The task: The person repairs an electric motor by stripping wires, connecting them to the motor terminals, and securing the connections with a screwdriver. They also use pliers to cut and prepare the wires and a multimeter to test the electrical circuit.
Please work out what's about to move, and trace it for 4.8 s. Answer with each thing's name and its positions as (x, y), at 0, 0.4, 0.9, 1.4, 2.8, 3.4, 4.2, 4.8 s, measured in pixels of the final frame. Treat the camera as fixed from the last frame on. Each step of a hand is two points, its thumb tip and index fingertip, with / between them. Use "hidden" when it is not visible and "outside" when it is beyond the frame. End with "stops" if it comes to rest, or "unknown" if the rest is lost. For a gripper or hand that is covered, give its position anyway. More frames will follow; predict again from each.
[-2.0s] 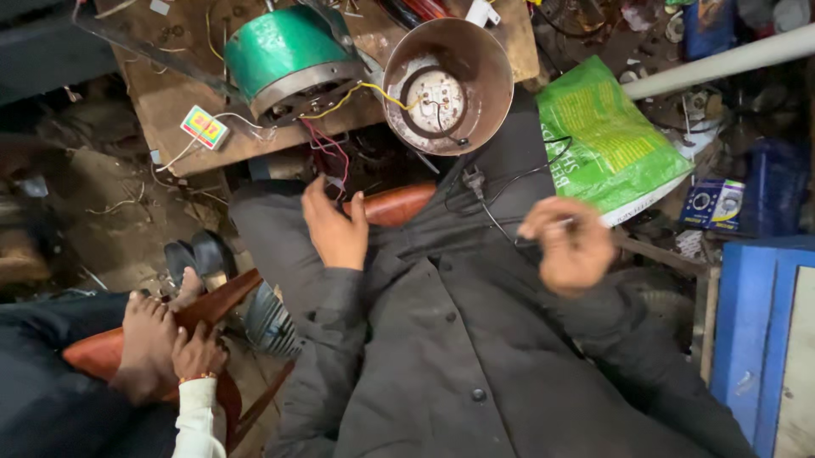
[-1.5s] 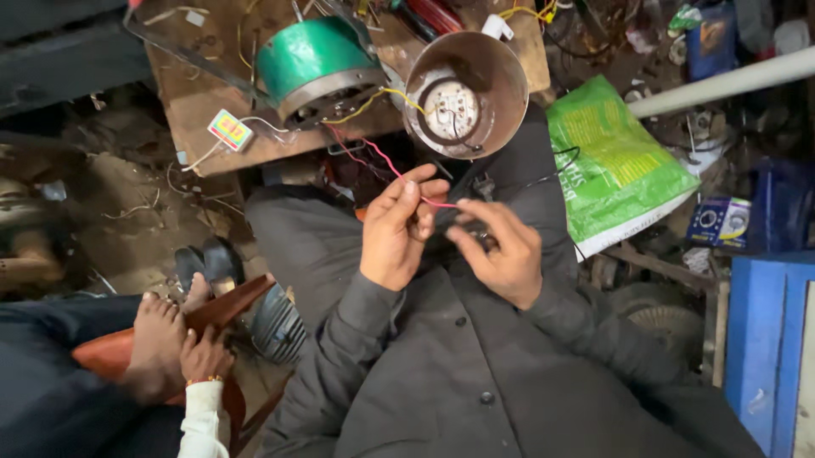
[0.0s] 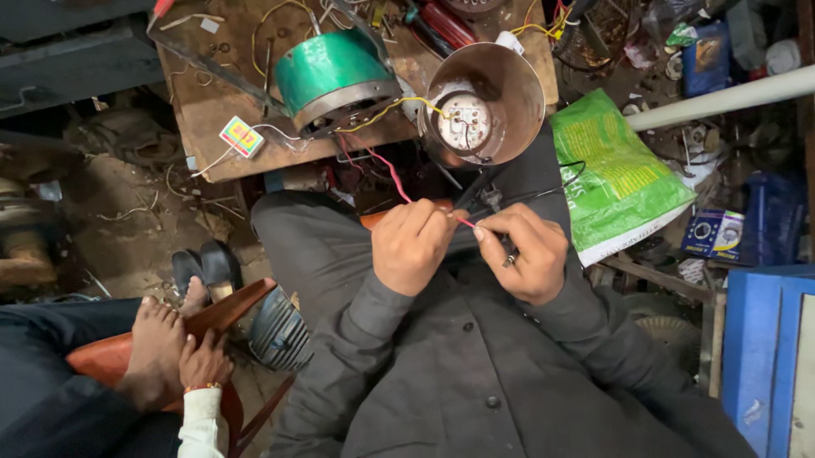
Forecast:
thin metal screwdriver: (509, 258) (510, 252) (549, 232) (540, 239) (516, 240) (525, 252) (527, 235) (504, 199)
red motor lead wire: (395, 176) (396, 183) (418, 176) (423, 177) (424, 176) (417, 184) (405, 174) (469, 129)
left hand: (460, 215)/(444, 221) (466, 240)/(483, 213) (463, 223)/(477, 205) (468, 222)/(481, 201) (466, 222)/(479, 201) (463, 220)/(479, 197) (469, 216)/(474, 196) (463, 135)/(466, 121)
right hand: (483, 226)/(487, 226) (488, 224)/(496, 233) (513, 217)/(504, 206) (499, 226)/(496, 215) (498, 223)/(493, 219) (494, 222)/(499, 211) (493, 222)/(494, 212) (509, 188)/(493, 162)

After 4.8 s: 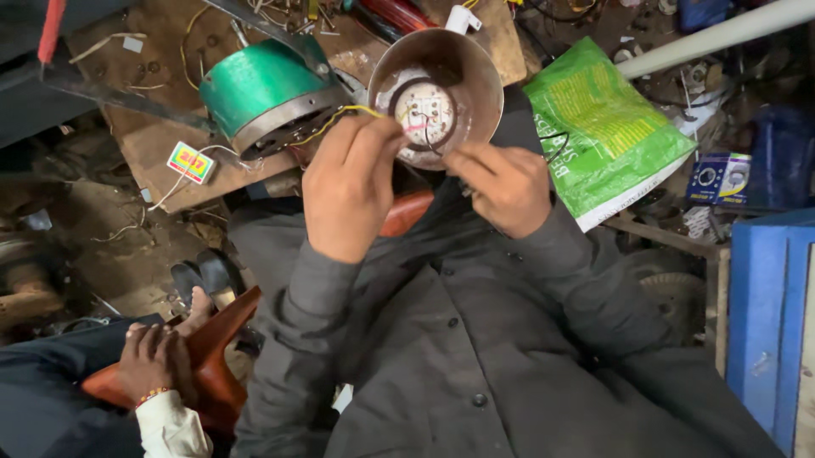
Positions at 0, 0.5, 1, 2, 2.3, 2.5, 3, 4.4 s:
round metal housing with white terminal block: (436, 97) (409, 153) (425, 110) (433, 106) stops
thin metal screwdriver: (466, 191) (450, 239) (464, 195) (467, 184) (467, 185) (466, 183) (468, 181) (500, 66)
red motor lead wire: (405, 130) (404, 158) hidden hidden hidden hidden hidden (333, 145)
left hand: (399, 137)/(397, 124) (388, 180)/(391, 161) (401, 114)/(394, 122) (399, 105)/(397, 113) (399, 105)/(398, 111) (398, 105)/(394, 112) (399, 100)/(396, 108) (407, 88)/(405, 98)
right hand: (471, 177)/(446, 154) (453, 222)/(429, 203) (464, 187)/(438, 169) (473, 173)/(445, 163) (473, 172)/(445, 163) (474, 172)/(446, 162) (469, 171)/(444, 162) (492, 70)/(509, 32)

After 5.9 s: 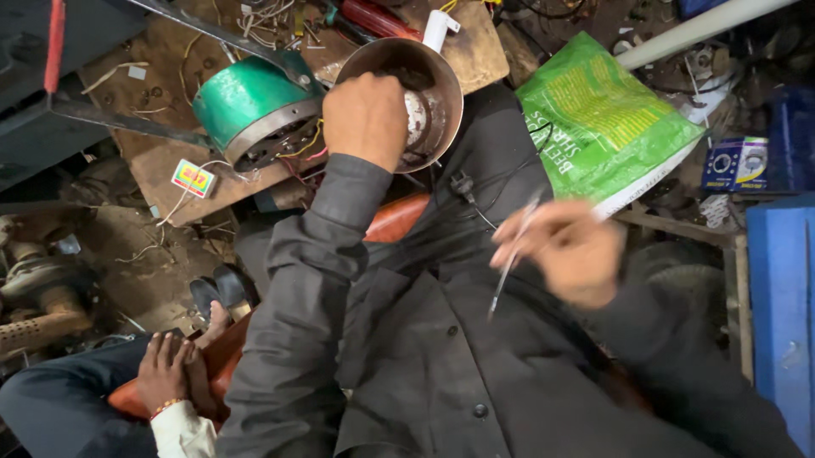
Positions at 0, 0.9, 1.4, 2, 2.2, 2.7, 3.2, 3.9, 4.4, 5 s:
thin metal screwdriver: (512, 257) (431, 60) (420, 61) (421, 61) (421, 62) (416, 69) (414, 54) (403, 77) (409, 73) (410, 75)
left hand: (386, 95)/(386, 105) (383, 95)/(381, 105) (386, 92)/(384, 103) (384, 95)/(382, 105) (385, 94)/(383, 106) (388, 92)/(386, 101) (387, 94)/(385, 103) (412, 95)/(389, 81) (406, 85)/(401, 74) (411, 98)/(400, 85)
right hand: (526, 236)/(532, 220) (431, 71)/(422, 52) (419, 74)/(419, 55) (416, 79)/(419, 57) (417, 79)/(421, 58) (408, 88)/(420, 66) (400, 77)/(425, 62) (404, 96)/(408, 73) (405, 93)/(420, 75) (408, 84)/(412, 63)

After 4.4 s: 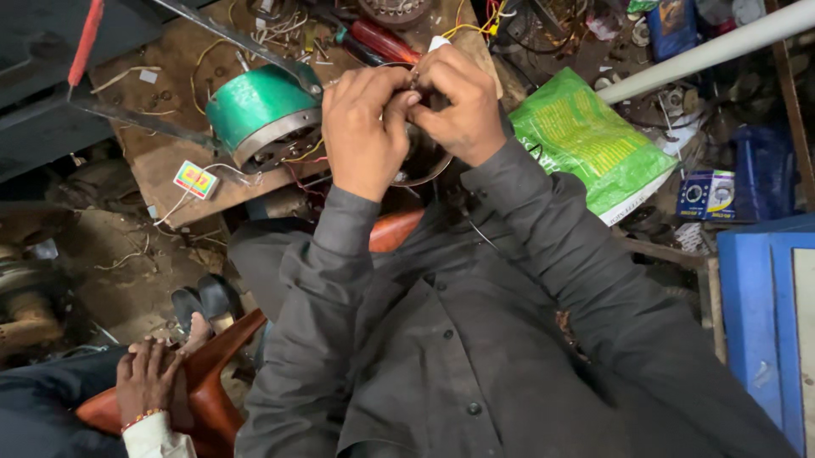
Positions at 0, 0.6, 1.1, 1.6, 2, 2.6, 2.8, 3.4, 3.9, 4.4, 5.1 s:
thin metal screwdriver: (415, 81) (417, 83) (410, 79) (427, 75) (421, 71) (538, 146) (575, 172) (456, 270) (442, 272) (438, 273) (418, 221)
red motor lead wire: hidden hidden hidden hidden hidden hidden hidden (298, 180) (301, 186) (304, 189) (286, 216)
left hand: (412, 91)/(409, 81) (415, 105)/(406, 92) (409, 106)/(405, 96) (400, 102)/(403, 93) (393, 101)/(397, 93) (391, 97)/(386, 85) (340, 163)/(329, 153) (330, 219)/(328, 203) (344, 224)/(339, 216) (303, 233)/(318, 216) (348, 239)/(354, 218)
right hand: (410, 100)/(425, 84) (415, 91)/(419, 71) (418, 94)/(411, 67) (415, 86)/(420, 68) (413, 79)/(419, 65) (615, 124)/(618, 91) (604, 175)/(601, 145) (451, 270)/(442, 255) (433, 278)/(424, 263) (428, 278)/(421, 264) (411, 238)/(417, 213)

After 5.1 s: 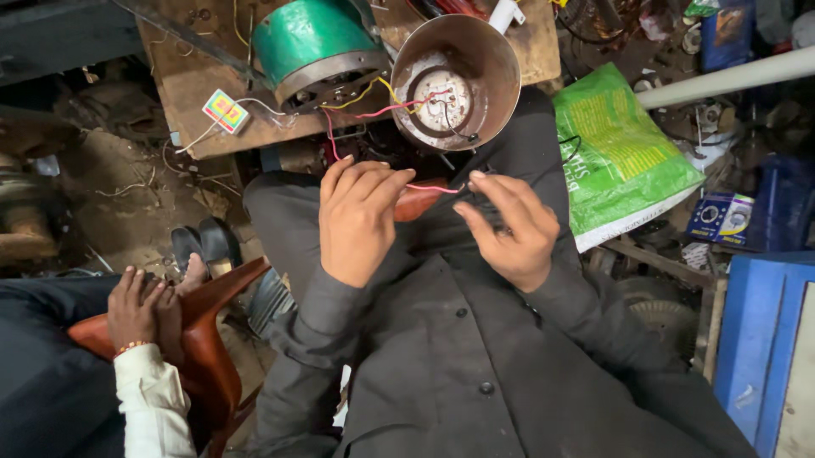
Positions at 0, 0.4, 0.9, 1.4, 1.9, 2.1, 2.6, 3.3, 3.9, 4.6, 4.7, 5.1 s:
thin metal screwdriver: (475, 186) (494, 239) (490, 236) (488, 237) (493, 234) (494, 233) (523, 225) (497, 60) (491, 49) (496, 36) (496, 42) (502, 32)
red motor lead wire: (339, 158) (355, 157) (372, 157) (368, 150) (374, 145) (373, 148) (390, 146) (355, 125) hidden hidden hidden hidden
left hand: (396, 194)/(408, 172) (447, 219)/(460, 180) (449, 203)/(437, 208) (454, 215)/(462, 196) (459, 210)/(463, 195) (458, 214)/(464, 196) (444, 213)/(462, 188) (452, 77)/(464, 67) (451, 67)/(462, 62) (457, 72)/(453, 60) (461, 72)/(458, 58) (457, 53)/(454, 54)
right hand: (462, 202)/(477, 177) (467, 204)/(471, 197) (466, 211)/(476, 210) (472, 204)/(482, 205) (471, 204)/(480, 209) (470, 203)/(483, 214) (524, 222)/(508, 211) (491, 65)/(501, 30) (479, 54)/(491, 37) (490, 64)/(487, 12) (476, 59)/(486, 17) (504, 46)/(500, 7)

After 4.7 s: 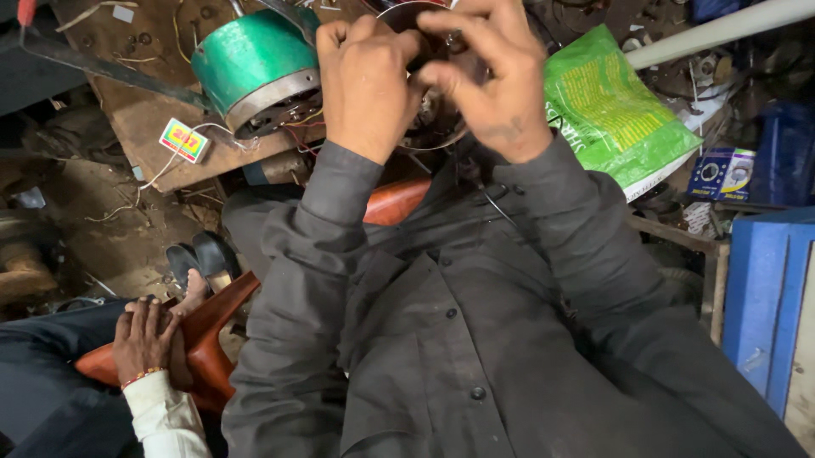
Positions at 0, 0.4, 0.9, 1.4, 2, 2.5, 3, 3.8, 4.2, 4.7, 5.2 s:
thin metal screwdriver: (450, 42) (457, 27) (634, 90) (494, 257) (488, 246) (649, 130) (524, 43) hidden hidden (522, 66) (522, 66)
red motor lead wire: hidden hidden (333, 109) (322, 122) hidden hidden (334, 149) (325, 158) (355, 177) (358, 201) (358, 201)
white capacitor with yellow leads: outside outside outside outside outside outside outside outside outside (493, 223) (457, 247)
left hand: (422, 71)/(416, 57) (415, 49)/(412, 50) (418, 69)/(414, 76) (411, 62)/(408, 63) (403, 125)/(405, 113) (396, 154)/(390, 141) (397, 185)/(390, 173) (403, 201)/(394, 184) (425, 218)/(397, 185) (504, 257)/(464, 176) (463, 253)/(458, 212)
right hand: (430, 63)/(433, 16) (463, 41)/(450, 1) (651, 93)/(687, 54) (504, 264)/(487, 239) (501, 268)/(486, 246) (638, 135)/(668, 97) (545, 55)/(551, 44) (486, 3)/outside outside (521, 222)/(534, 216) (483, 280)/(484, 254)

